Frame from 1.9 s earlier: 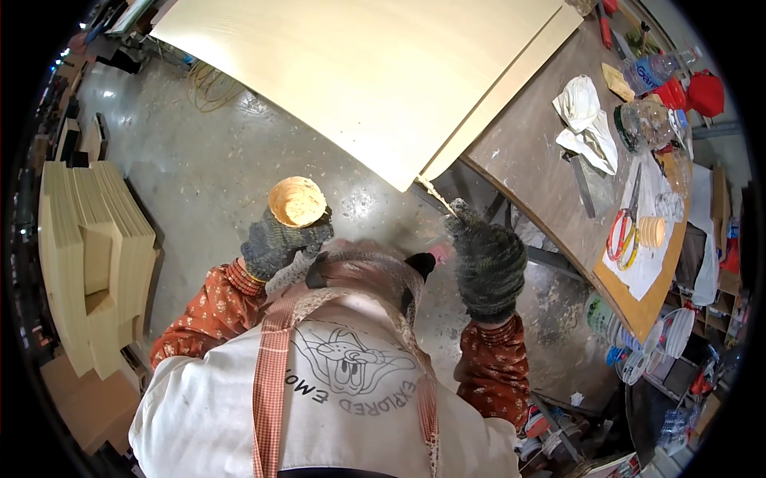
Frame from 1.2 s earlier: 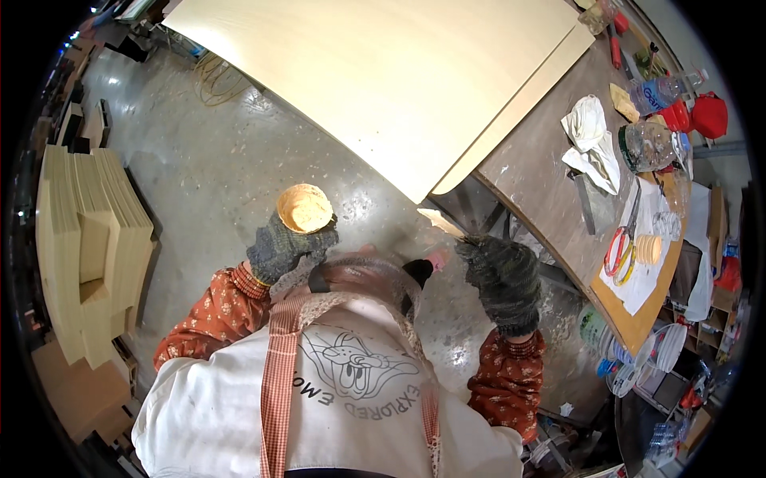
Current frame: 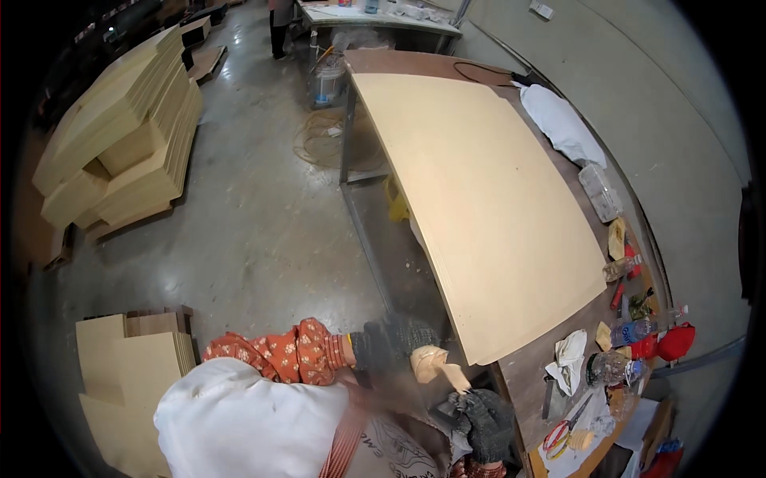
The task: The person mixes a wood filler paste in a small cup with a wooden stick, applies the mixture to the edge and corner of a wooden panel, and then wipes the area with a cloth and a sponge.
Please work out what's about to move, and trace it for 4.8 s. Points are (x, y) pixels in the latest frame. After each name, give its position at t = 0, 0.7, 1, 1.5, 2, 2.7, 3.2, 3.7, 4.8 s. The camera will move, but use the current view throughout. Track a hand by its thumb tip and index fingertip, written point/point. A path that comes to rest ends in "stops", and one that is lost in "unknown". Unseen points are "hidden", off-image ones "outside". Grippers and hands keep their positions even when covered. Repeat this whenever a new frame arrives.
small cup of thick filler paste: (427, 363) (422, 380) (487, 434) (534, 472) (560, 456) (572, 426) (574, 431) (584, 422) (610, 405)
filler-coated spatula stick: (455, 378) (444, 398) (525, 454) outside (573, 463) (585, 439) (594, 451) (592, 439) (595, 473)
left hand: (420, 371)/(435, 357) (425, 405)/(426, 393) (474, 456)/(476, 443) outside/(534, 469) (546, 464)/(565, 447) (566, 434)/(572, 416) (563, 447)/(573, 431) (577, 439)/(578, 427) (598, 409)/(614, 392)
right hand: (467, 407)/(464, 401) (451, 432)/(452, 420) (516, 477)/(539, 475) outside outside/(575, 477) (589, 459)/(593, 453) (601, 461)/(605, 455) (587, 462)/(592, 453) outside

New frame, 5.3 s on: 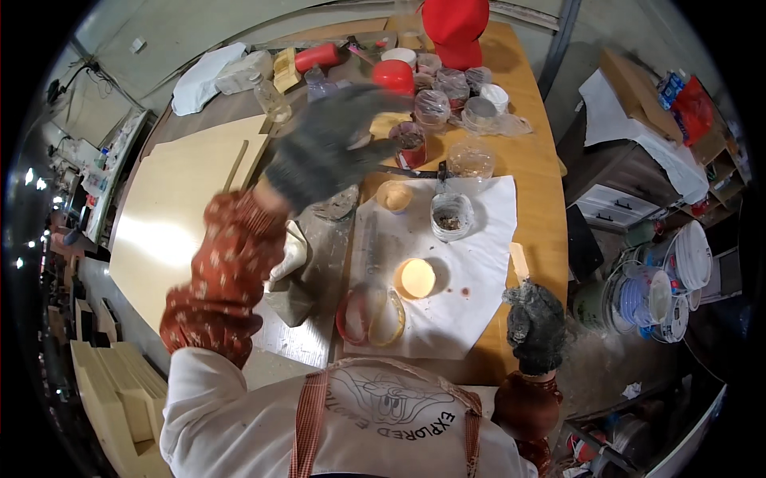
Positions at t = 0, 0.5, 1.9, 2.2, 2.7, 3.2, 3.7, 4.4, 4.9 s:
filler-coated spatula stick: (519, 263) (557, 324) (461, 303) (442, 284) (446, 290) (433, 283) stops
clear plastic dome cover: (470, 161) (476, 164) (395, 208) stops
yellow filler-stained sponge: (316, 155) (316, 155) (316, 155) (316, 155) (316, 155) (311, 162) (305, 170) (287, 242) (361, 286)
left hand: (386, 145)/(404, 99) (442, 167)/(483, 145) (301, 174)/(312, 145) (275, 288)/(282, 274) (272, 218)/(275, 203) (313, 169)/(328, 150) (297, 184)/(295, 149) (293, 290)/(271, 212) (369, 317)/(342, 266)
right hand: (521, 304)/(525, 287) (552, 351)/(539, 351) (484, 334)/(484, 320) (472, 304)/(469, 294) (474, 301)/(473, 295) (444, 298)/(457, 300) (443, 295)/(457, 303) (462, 296)/(459, 289) (454, 302)/(453, 284)

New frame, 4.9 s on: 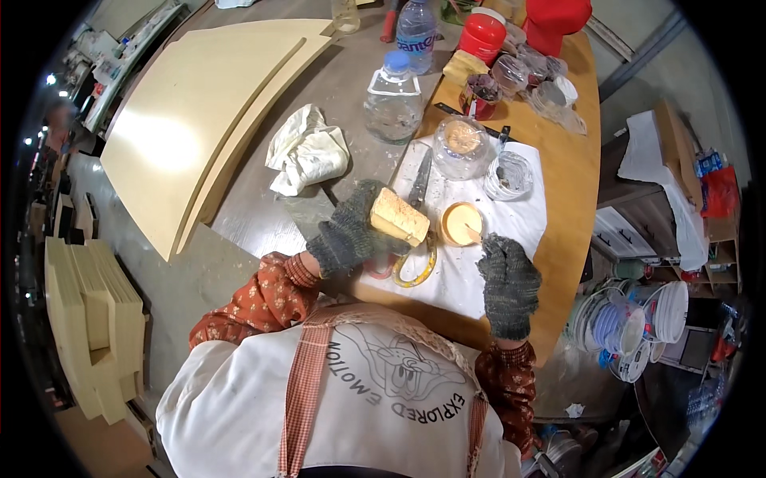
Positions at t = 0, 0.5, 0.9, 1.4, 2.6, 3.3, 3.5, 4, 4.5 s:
filler-coated spatula stick: (474, 234) (479, 232) (464, 229) (455, 228) (455, 219) (444, 206) (454, 216) (384, 235) (440, 208)
yellow filler-stained sponge: (400, 216) (406, 221) (430, 226) (416, 221) (398, 216) (388, 214) (391, 208) (392, 197) (388, 209)
left hand: (403, 251)/(388, 189) (410, 254)/(402, 199) (434, 258)/(438, 221) (423, 254)/(417, 211) (407, 245)/(394, 195) (398, 236)/(396, 201) (398, 232)/(384, 195) (398, 225)/(376, 182) (395, 236)/(375, 190)
right hand: (491, 260)/(497, 242) (500, 254)/(503, 243) (497, 257)/(491, 244) (483, 261)/(483, 245) (484, 254)/(482, 238) (473, 242)/(470, 228) (462, 252)/(464, 229) (414, 291)/(425, 268) (475, 232)/(462, 227)

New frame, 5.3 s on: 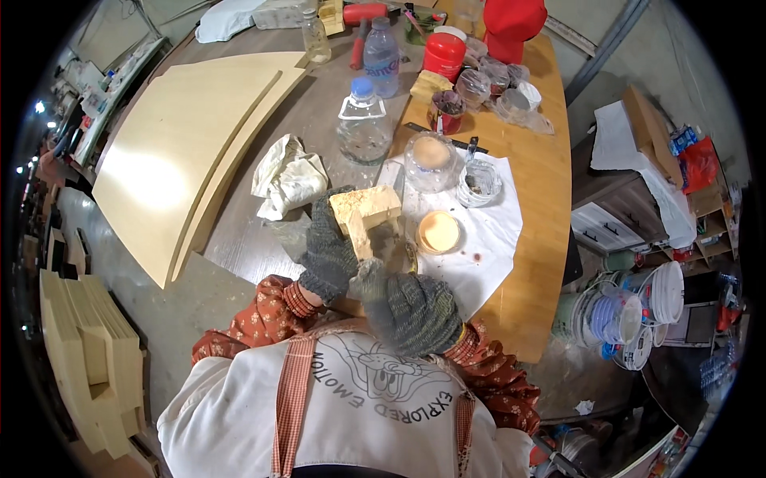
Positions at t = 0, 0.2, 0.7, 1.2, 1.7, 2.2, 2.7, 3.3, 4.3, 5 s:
filler-coated spatula stick: (359, 237) (376, 227) (373, 224) (365, 234) (387, 215) (369, 222) (490, 177) hidden hidden hidden
yellow filler-stained sponge: (365, 208) (361, 211) (359, 213) (364, 215) (354, 219) (356, 208) (280, 201) (215, 260) (243, 272) (474, 244)
wide clear bottle with blue cap and white handle: (364, 124) (364, 124) (364, 124) (364, 124) (364, 124) (364, 124) (364, 124) (360, 136) (446, 218) (446, 218)
left hand: (371, 228)/(346, 195) (373, 237)/(344, 197) (374, 240)/(343, 197) (375, 241)/(356, 201) (364, 241)/(339, 207) (371, 231)/(344, 195) (303, 214)/(271, 193) (236, 259)/(201, 254) (257, 284)/(238, 263) (328, 183)/(303, 148)
right hand: (374, 292)/(386, 270) (383, 289)/(402, 261) (383, 280)/(398, 255) (388, 280)/(387, 252) (423, 235)/(421, 224) (384, 274)/(378, 259) (515, 194)/(519, 186) (350, 96)/(350, 76) (464, 222)/(449, 196) (467, 270)/(468, 267)

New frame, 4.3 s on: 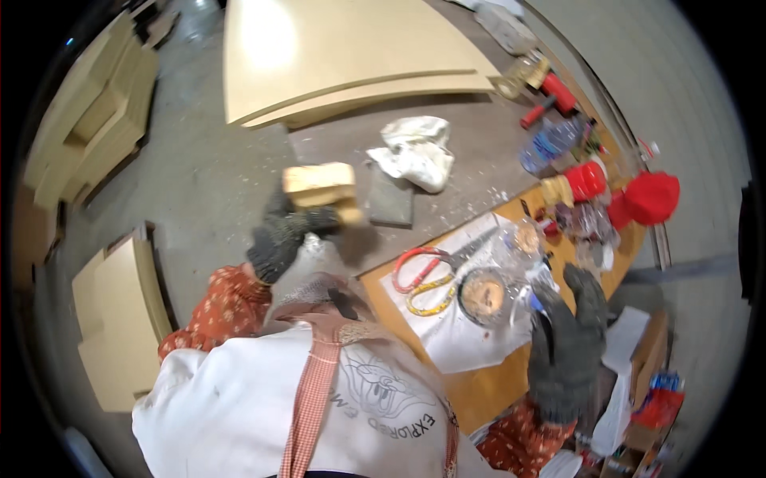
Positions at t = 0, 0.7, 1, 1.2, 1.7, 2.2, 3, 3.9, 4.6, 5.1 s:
yellow filler-stained sponge: (321, 191) (513, 331) (524, 344) (515, 327) (371, 220) (270, 142) (244, 150) (246, 155) (237, 153) (237, 164)
crumpled white cloth: (414, 152) (414, 152) (416, 127) (437, 104) (170, 167) (139, 135) (264, 58) stops
left hand: (326, 213)/(321, 179) (453, 192)/(464, 150) (449, 143)/(441, 126) (424, 78)/(414, 78) (165, 166)/(162, 146) (122, 126)/(130, 117) (260, 66)/(273, 49) stops
right hand: (542, 318)/(549, 294) (489, 344)/(497, 344) (496, 358)/(508, 353) (484, 345)/(497, 337) (355, 241)/(365, 223) (258, 148)/(293, 131) (236, 151)/(260, 152) (236, 155)/(257, 155) (231, 163)/(244, 151) (238, 174)/(244, 157)

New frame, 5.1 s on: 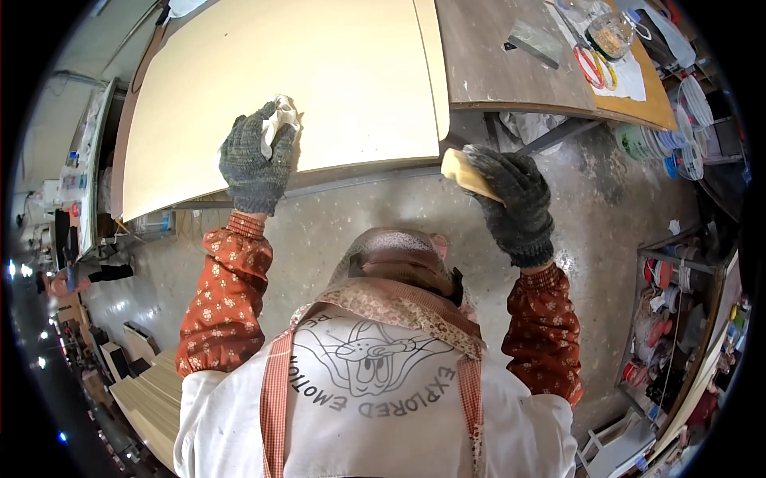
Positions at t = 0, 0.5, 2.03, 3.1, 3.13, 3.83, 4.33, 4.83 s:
yellow filler-stained sponge: (470, 176) (469, 174) (465, 171) (419, 187) (411, 187) (436, 184) (556, 214) (543, 219)
crumpled white cloth: (279, 123) (280, 122) (280, 122) (292, 119) (293, 118) (335, 111) (447, 198) (294, 109)
left hand: (288, 127)/(274, 108) (288, 125)/(273, 107) (288, 131)/(274, 109) (296, 128)/(287, 111) (295, 128)/(287, 111) (338, 121)/(337, 97) (459, 244)/(485, 225) (269, 84)/(264, 66)
right hand: (479, 181)/(477, 156) (487, 184)/(482, 153) (492, 177)/(473, 153) (436, 204)/(437, 171) (437, 203)/(434, 169) (441, 200)/(455, 167) (547, 222)/(567, 208) (539, 229)/(558, 212)

